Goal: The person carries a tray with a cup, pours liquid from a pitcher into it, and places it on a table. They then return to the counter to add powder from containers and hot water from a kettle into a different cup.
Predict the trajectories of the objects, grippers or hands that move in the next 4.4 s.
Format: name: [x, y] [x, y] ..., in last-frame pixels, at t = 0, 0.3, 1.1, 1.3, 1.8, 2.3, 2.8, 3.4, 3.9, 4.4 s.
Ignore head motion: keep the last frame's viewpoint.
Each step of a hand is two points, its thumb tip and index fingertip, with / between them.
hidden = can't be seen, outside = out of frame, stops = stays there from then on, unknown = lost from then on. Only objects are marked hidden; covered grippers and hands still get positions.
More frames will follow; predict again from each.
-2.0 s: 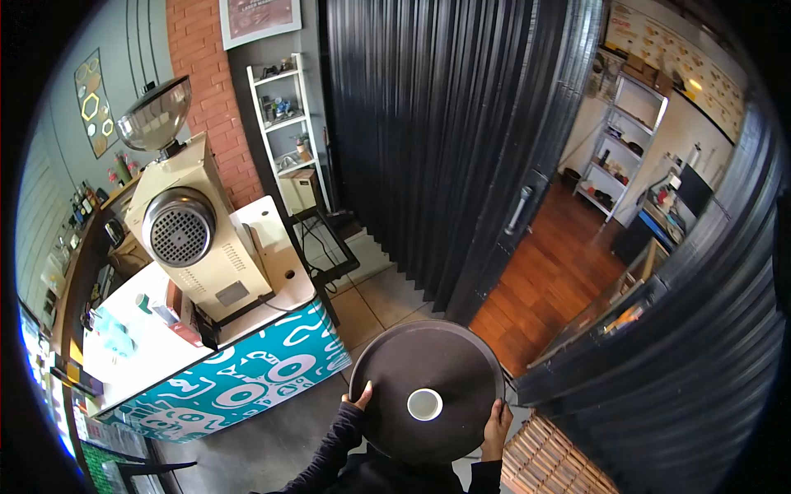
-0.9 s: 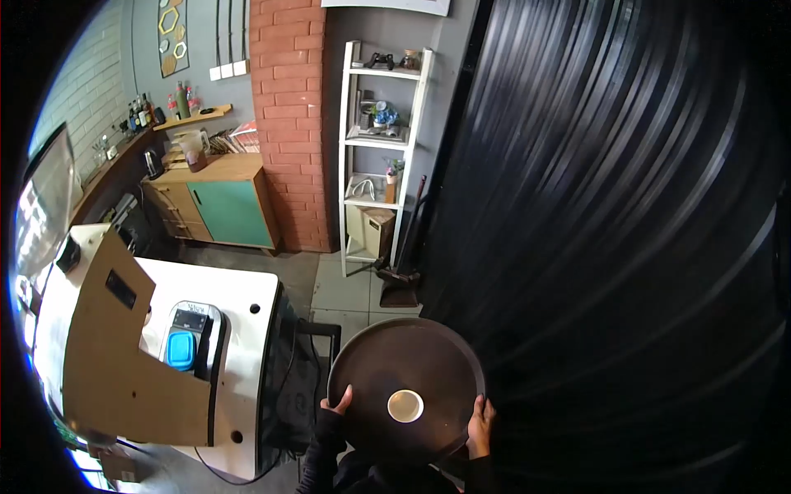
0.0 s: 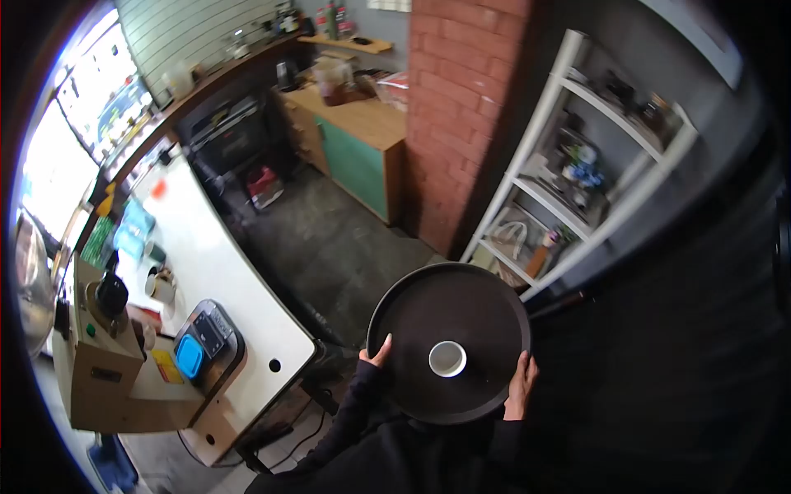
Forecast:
round dark brown tray: [449, 342] [412, 287] [334, 178] [329, 164] [347, 138] [361, 130] [365, 132] [365, 128] [361, 122] [361, 122]
teal cup with white interior: [447, 359] [416, 300] [337, 179] [332, 166] [345, 139] [359, 131] [364, 134] [362, 132] [357, 111] [342, 114]
left hand: [384, 336]/[389, 341] [355, 297]/[360, 302] [295, 183]/[300, 195] [293, 169]/[297, 182] [311, 139]/[314, 150] [331, 122]/[330, 131] [340, 134]/[337, 135] [332, 132]/[328, 133] [316, 137]/[316, 138] [289, 141]/[290, 145]
right hand: [526, 350]/[527, 349] [481, 268]/[488, 271] [380, 156]/[386, 165] [370, 145]/[371, 154] [383, 129]/[386, 137] [394, 136]/[398, 141] [378, 140]/[380, 147] [375, 143]/[386, 142] [349, 116]/[359, 107] [334, 119]/[341, 113]

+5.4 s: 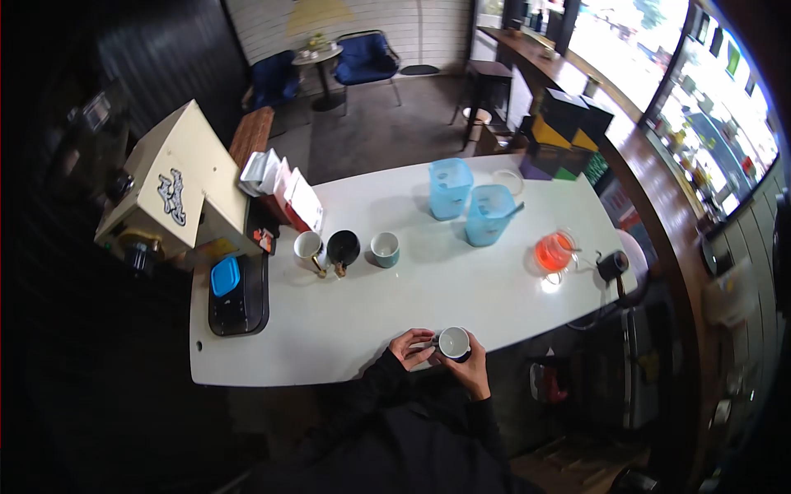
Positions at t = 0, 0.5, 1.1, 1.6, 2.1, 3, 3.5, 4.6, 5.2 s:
teal cup with white interior: [454, 345] [445, 301] [391, 286] [370, 275] [370, 269] [379, 252] stops
teal cup with white interior: [386, 249] [386, 249] [386, 249] [386, 249] [387, 247] [408, 246] stops
white mug with gold handle: [309, 249] [309, 249] [309, 249] [309, 249] [309, 249] [309, 249] [309, 249] [315, 277] [316, 293]
left hand: [430, 349]/[430, 331] [442, 315]/[424, 295] [404, 294]/[373, 276] [383, 281]/[356, 261] [381, 276]/[357, 256] [389, 261]/[362, 240] [343, 286]/[325, 278] [328, 300]/[325, 299] [321, 312]/[323, 311]
right hand: [438, 351]/[453, 328] [441, 313]/[442, 284] [393, 296]/[391, 271] [388, 288]/[385, 265] [395, 258]/[402, 224] [402, 257]/[411, 232] [402, 280]/[406, 277] [340, 276]/[339, 267] [341, 273]/[342, 272]

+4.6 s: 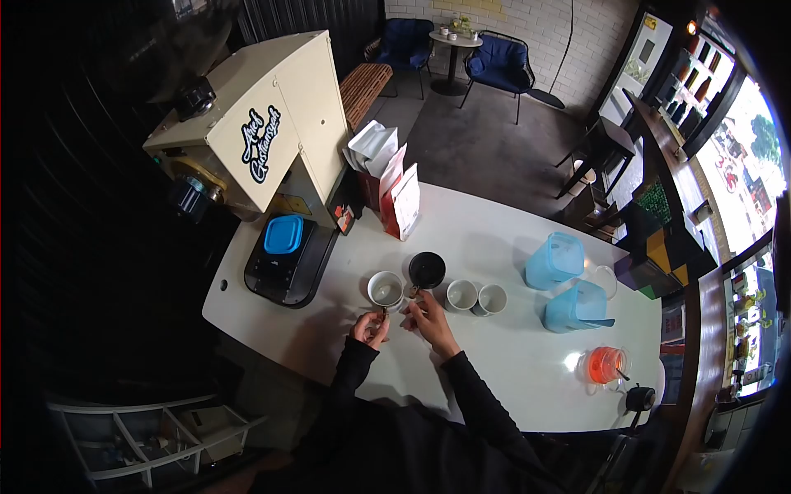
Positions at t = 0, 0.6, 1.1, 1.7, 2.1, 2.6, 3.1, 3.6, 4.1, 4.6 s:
white mug with gold handle: [386, 291] [378, 306] [386, 325] [424, 343] [433, 346] [455, 355] [480, 378] [533, 448] outside outside
left hand: [387, 319]/[383, 313] [373, 326]/[375, 323] [390, 346]/[372, 342] [416, 364]/[406, 344] [416, 354]/[409, 345] [440, 359]/[427, 356] [463, 373]/[452, 368] [520, 439]/[505, 437] outside outside
right hand: [411, 301]/[413, 289] [414, 299]/[413, 295] [415, 322]/[421, 304] [416, 352]/[427, 311] [422, 356]/[436, 318] [441, 368]/[458, 334] [458, 387]/[482, 352] [512, 445]/[545, 428] outside outside

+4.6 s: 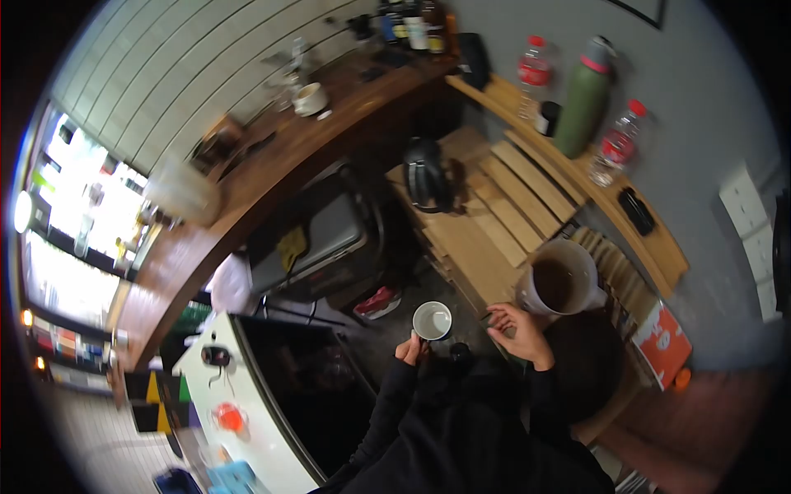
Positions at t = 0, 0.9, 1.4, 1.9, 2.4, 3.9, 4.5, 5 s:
white mug with gold handle: [431, 321] [472, 262] [471, 255] [463, 259] [451, 259] [475, 260] [477, 264] [481, 285]
clear plastic pitcher of tea: [560, 279] [550, 280] [520, 266] [495, 257] [482, 253] [524, 266] [548, 278] [560, 290]
left hand: [415, 330]/[423, 348] [453, 255]/[455, 273] [456, 246]/[456, 261] [445, 251]/[449, 259] [434, 253]/[436, 268] [456, 253]/[455, 267] [459, 255]/[459, 267] [465, 271]/[466, 283]
right hand: [491, 329]/[491, 304] [594, 283]/[590, 297] [564, 264]/[564, 275] [532, 245]/[533, 253] [511, 240]/[513, 249] [569, 267]/[569, 277] [593, 284]/[591, 297] [604, 299]/[599, 311]

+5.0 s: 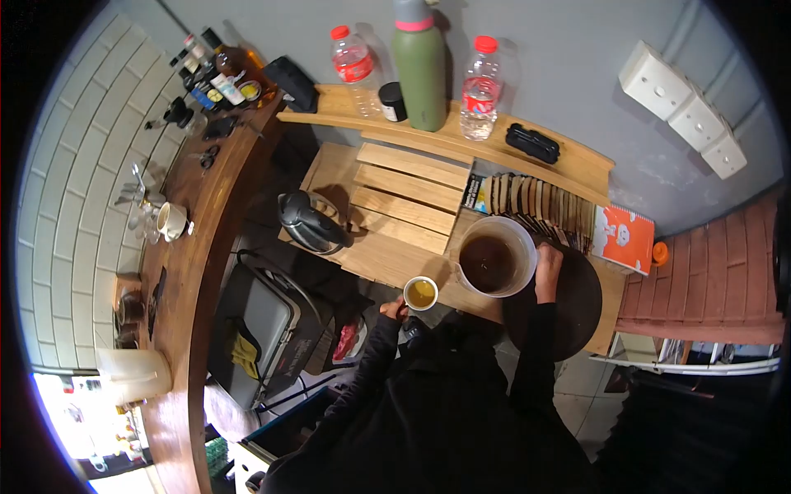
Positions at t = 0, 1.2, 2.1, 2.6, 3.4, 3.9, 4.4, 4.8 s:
round dark brown tray: [554, 303] [540, 299] [545, 329] [569, 402] [594, 479] [610, 489] [632, 491] outside
white mug with gold handle: [420, 294] [558, 296] [555, 323] [580, 407] [603, 486] outside outside outside
left hand: [398, 291]/[406, 300] [547, 287]/[543, 299] [509, 295]/[506, 288] [591, 353]/[590, 355] [631, 455]/[647, 448] [644, 473]/[654, 467] [662, 481]/[669, 480] outside
right hand: [543, 241]/[545, 253] [578, 339]/[568, 337] [578, 377]/[559, 375] [565, 462]/[551, 452] outside outside outside outside

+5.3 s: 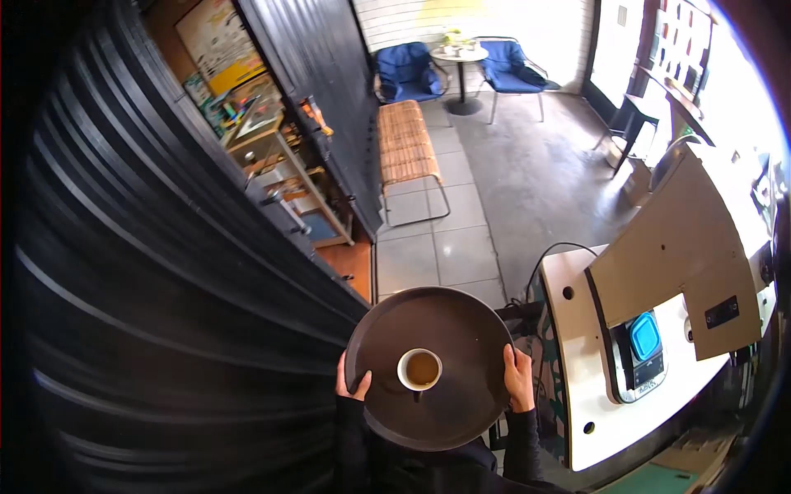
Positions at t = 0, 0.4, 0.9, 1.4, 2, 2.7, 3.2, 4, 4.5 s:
round dark brown tray: [430, 368] [431, 288] [441, 189] [473, 119] [495, 86] [492, 74] [482, 49] hidden hidden
white mug with gold handle: [419, 369] [427, 283] [436, 184] [470, 116] [495, 85] [491, 73] [479, 49] hidden hidden
left hand: [370, 371]/[347, 347] [374, 279]/[358, 258] [397, 182]/[387, 167] [438, 114]/[428, 107] [467, 82]/[461, 81] [454, 84]/[459, 93] unknown
right hand: [509, 343]/[506, 356] [506, 276]/[503, 293] [503, 186]/[504, 202] [521, 119]/[521, 130] [532, 87]/[531, 93] [519, 54]/[521, 59] [502, 43]/[502, 47] [479, 45]/[477, 48] [463, 57]/[463, 59]

